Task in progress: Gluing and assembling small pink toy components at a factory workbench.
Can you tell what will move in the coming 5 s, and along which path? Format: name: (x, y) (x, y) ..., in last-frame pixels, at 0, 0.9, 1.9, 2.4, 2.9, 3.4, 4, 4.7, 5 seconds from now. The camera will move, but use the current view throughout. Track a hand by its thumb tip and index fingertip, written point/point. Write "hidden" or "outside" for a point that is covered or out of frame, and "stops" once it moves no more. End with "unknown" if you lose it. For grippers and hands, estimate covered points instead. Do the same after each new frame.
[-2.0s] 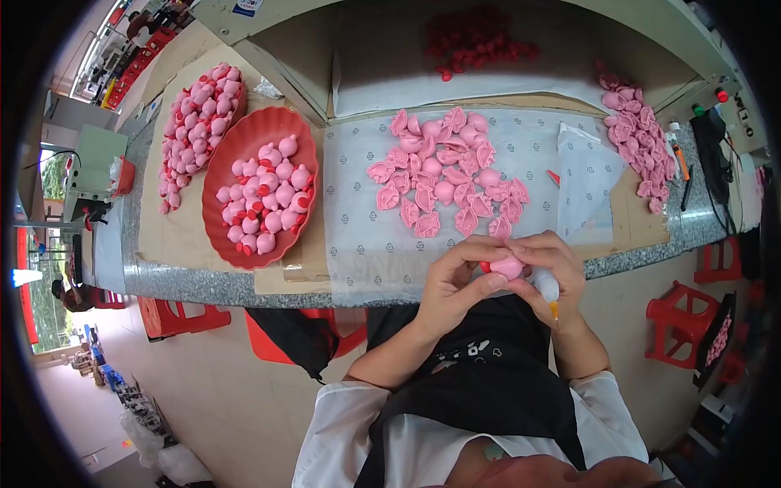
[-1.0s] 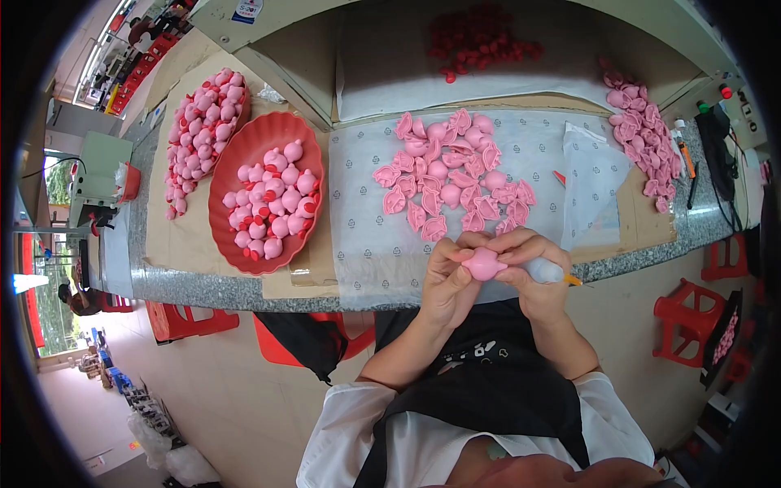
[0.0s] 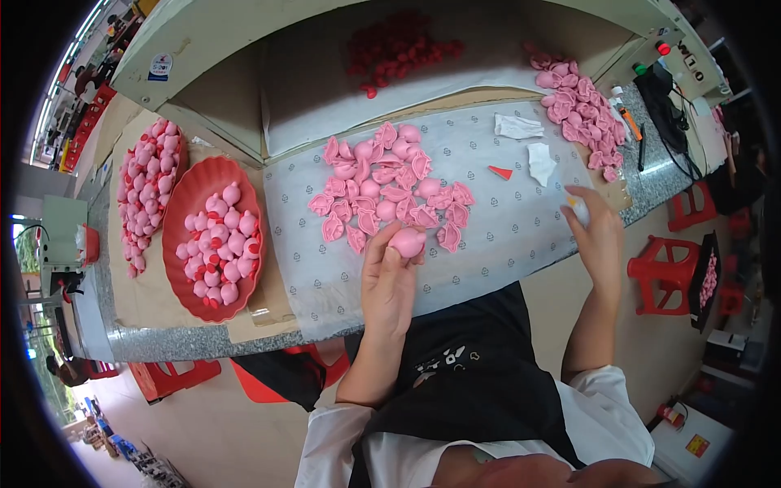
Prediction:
pink toy with red feet: (408, 243) (442, 261) (433, 264) (440, 258) (432, 264) (448, 268) (453, 275) (449, 269) (443, 266)
glue bottle with orange nozzle: (578, 211) (505, 251) (482, 250) (530, 216) (523, 231) (493, 261) (499, 287) (495, 296) (490, 246)
small white tissue: (541, 163) (462, 251) (445, 262) (486, 217) (492, 229) (493, 222) stops
left hand: (388, 250)/(391, 220) (435, 277)/(428, 251) (426, 267)/(433, 235) (420, 259)/(440, 237) (448, 275)/(417, 248) (451, 278)/(438, 260) (449, 290)/(444, 271) (442, 281)/(442, 252) (436, 276)/(438, 242)
right hand: (570, 211)/(576, 188) (467, 260)/(473, 249) (445, 271)/(438, 241) (495, 208)/(497, 198) (500, 229)/(502, 212) (456, 278)/(454, 252) (451, 295)/(462, 263) (452, 293)/(464, 267) (457, 263)/(456, 247)

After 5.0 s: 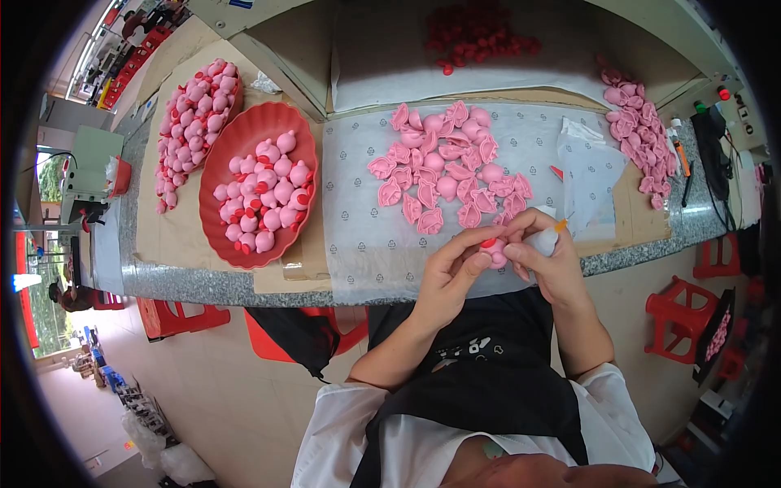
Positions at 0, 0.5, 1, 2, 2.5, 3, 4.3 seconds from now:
pink toy with red feet: (494, 251) (487, 246) (486, 248) hidden hidden (567, 65) (486, 235)
glue bottle with orange nozzle: (543, 240) (532, 238) (530, 245) hidden hidden (587, 67) (524, 254)
bunch of small red toy feet: (477, 37) (477, 37) (477, 37) (477, 37) (506, 60) (487, 39) (485, 44)
left hand: (486, 259)/(493, 226) (482, 246)/(491, 216) (488, 247)/(492, 213) (538, 198)/(558, 172) (523, 45)/(514, 29) (523, 78)/(526, 67) (472, 243)/(472, 227)
right hand: (509, 251)/(509, 235) (498, 254)/(501, 237) (496, 254)/(498, 237) (547, 51)/(531, 31) (534, 57)/(532, 28) (564, 72)/(560, 57) (491, 244)/(493, 220)

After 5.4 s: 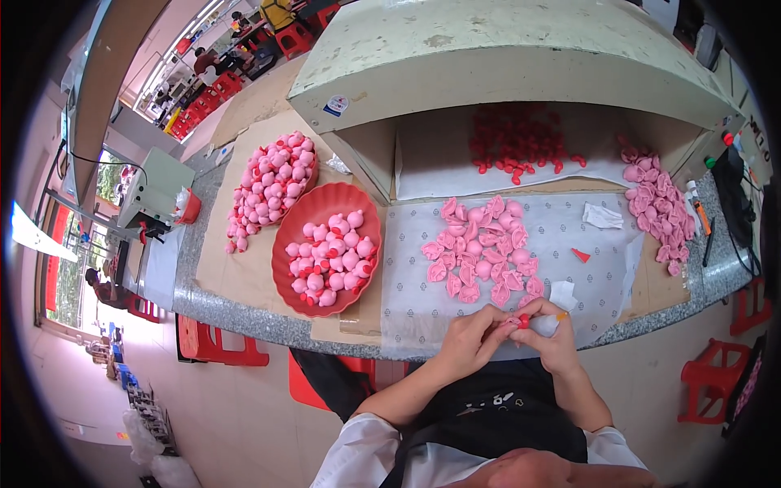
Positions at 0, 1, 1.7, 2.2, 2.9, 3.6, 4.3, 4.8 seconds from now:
glue bottle with orange nozzle: (545, 323) (541, 306) (590, 317) (554, 357) (552, 359) (548, 360) (552, 357) (561, 350)
left hand: (509, 328)/(508, 323) (498, 340)/(502, 303) (481, 318)/(508, 294) (493, 327)/(520, 304) unknown
right hand: (513, 337)/(520, 320) (515, 324)/(516, 311) (591, 326)/(605, 300) (524, 382)/(563, 348) (521, 384)/(561, 349) (520, 382)/(554, 352) (522, 375)/(559, 347) (531, 368)/(569, 342)

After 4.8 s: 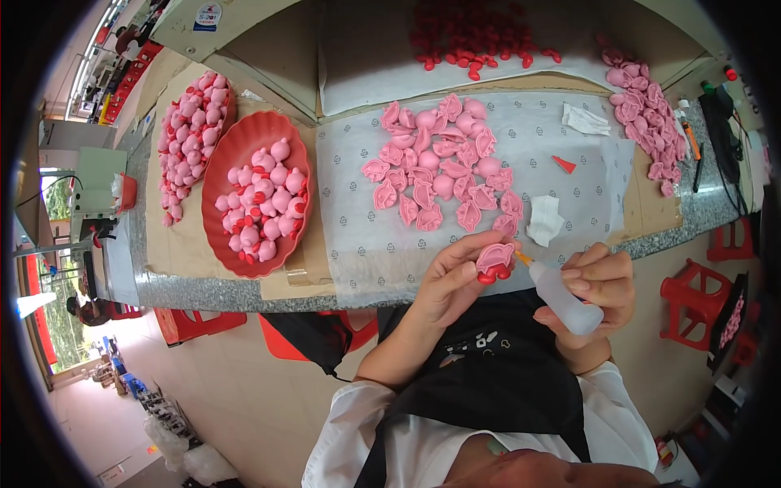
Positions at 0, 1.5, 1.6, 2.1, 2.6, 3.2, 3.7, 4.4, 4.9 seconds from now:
pink toy with red feet: (495, 260) (491, 254) (491, 254) (490, 253) (490, 252) (492, 254) (493, 254) (495, 253) (440, 245)
glue bottle with orange nozzle: (563, 298) (560, 306) (563, 305) (569, 304) (561, 315) (554, 316) (550, 313) (566, 298) (531, 68)
right hand: (523, 321)/(573, 289) (522, 328)/(572, 298) (523, 326)/(574, 295) (528, 326)/(580, 294) (524, 343)/(579, 306) (516, 344)/(570, 307) (512, 343)/(562, 306) (533, 324)/(582, 285) (512, 88)/(516, 75)

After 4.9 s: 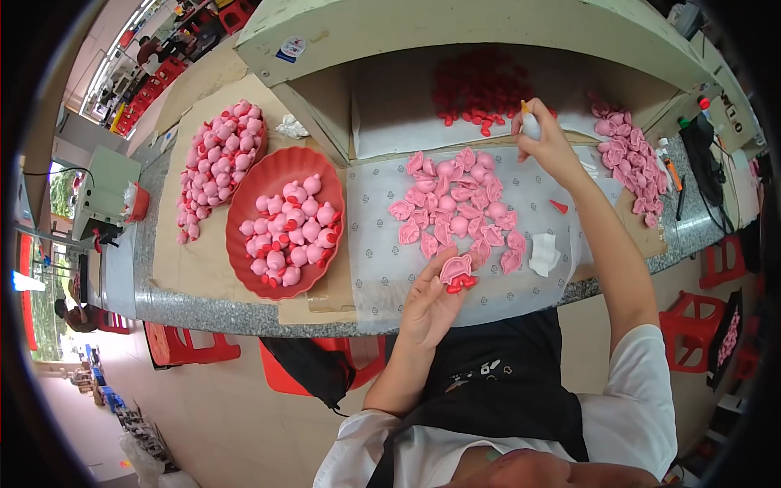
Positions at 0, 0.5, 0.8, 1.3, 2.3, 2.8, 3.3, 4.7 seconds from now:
pink toy with red feet: (458, 272) (446, 270) (469, 270) (480, 272) (502, 276) (496, 279) (480, 288) (449, 290)
glue bottle with orange nozzle: (531, 124) (611, 141) (609, 146) (560, 176) (545, 262) (528, 258) (507, 263) (503, 287)
pink toy half shell: hidden hidden hidden (540, 180) (508, 268) hidden hidden hidden
right hand: (516, 142)/(519, 131) (601, 142)/(604, 132) (599, 152)/(604, 144) (547, 188)/(544, 176) (514, 291)/(507, 251) (509, 279)/(495, 271) (486, 281)/(471, 272) (460, 300)/(471, 286)

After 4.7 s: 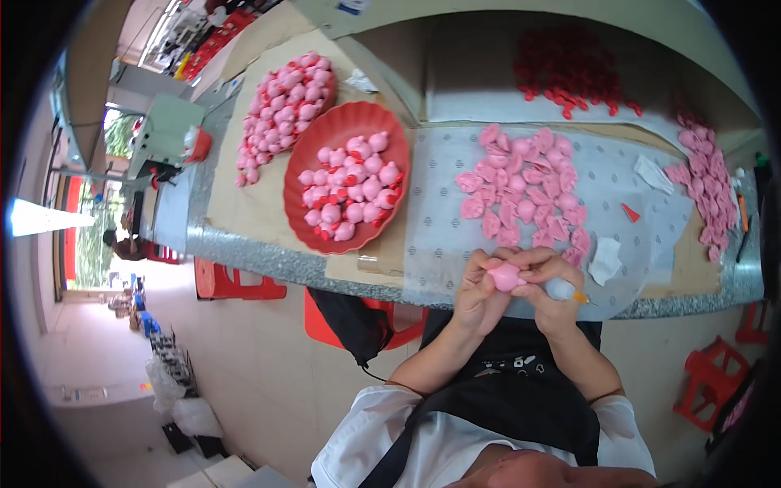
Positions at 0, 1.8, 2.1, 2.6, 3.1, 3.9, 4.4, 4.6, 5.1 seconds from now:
pink toy with red feet: (505, 278) (534, 273) (538, 272) (534, 269) (534, 278) (523, 279) (521, 268) (525, 265) (540, 281)
glue bottle with orange nozzle: (560, 289) (581, 277) (585, 280) (572, 280) (574, 290) (558, 296) (605, 290) (615, 272) (576, 282)
small white tissue: (605, 260) (605, 260) (605, 260) (605, 260) (605, 260) (605, 260) (605, 260) (606, 263) (548, 274)
left hand: (490, 278)/(497, 267) (513, 284)/(527, 270) (516, 280)/(529, 268) (508, 273)/(518, 263) (513, 281)/(519, 273) (512, 280)/(513, 272) (517, 273)/(522, 240) (509, 251)/(523, 225) (526, 263)/(543, 241)
right hand: (514, 290)/(528, 279) (553, 280)/(562, 267) (556, 281)/(567, 270) (544, 282)/(557, 261) (540, 291)/(557, 269) (517, 294)/(533, 271) (575, 286)/(587, 253) (610, 269)/(617, 252) (544, 274)/(551, 261)

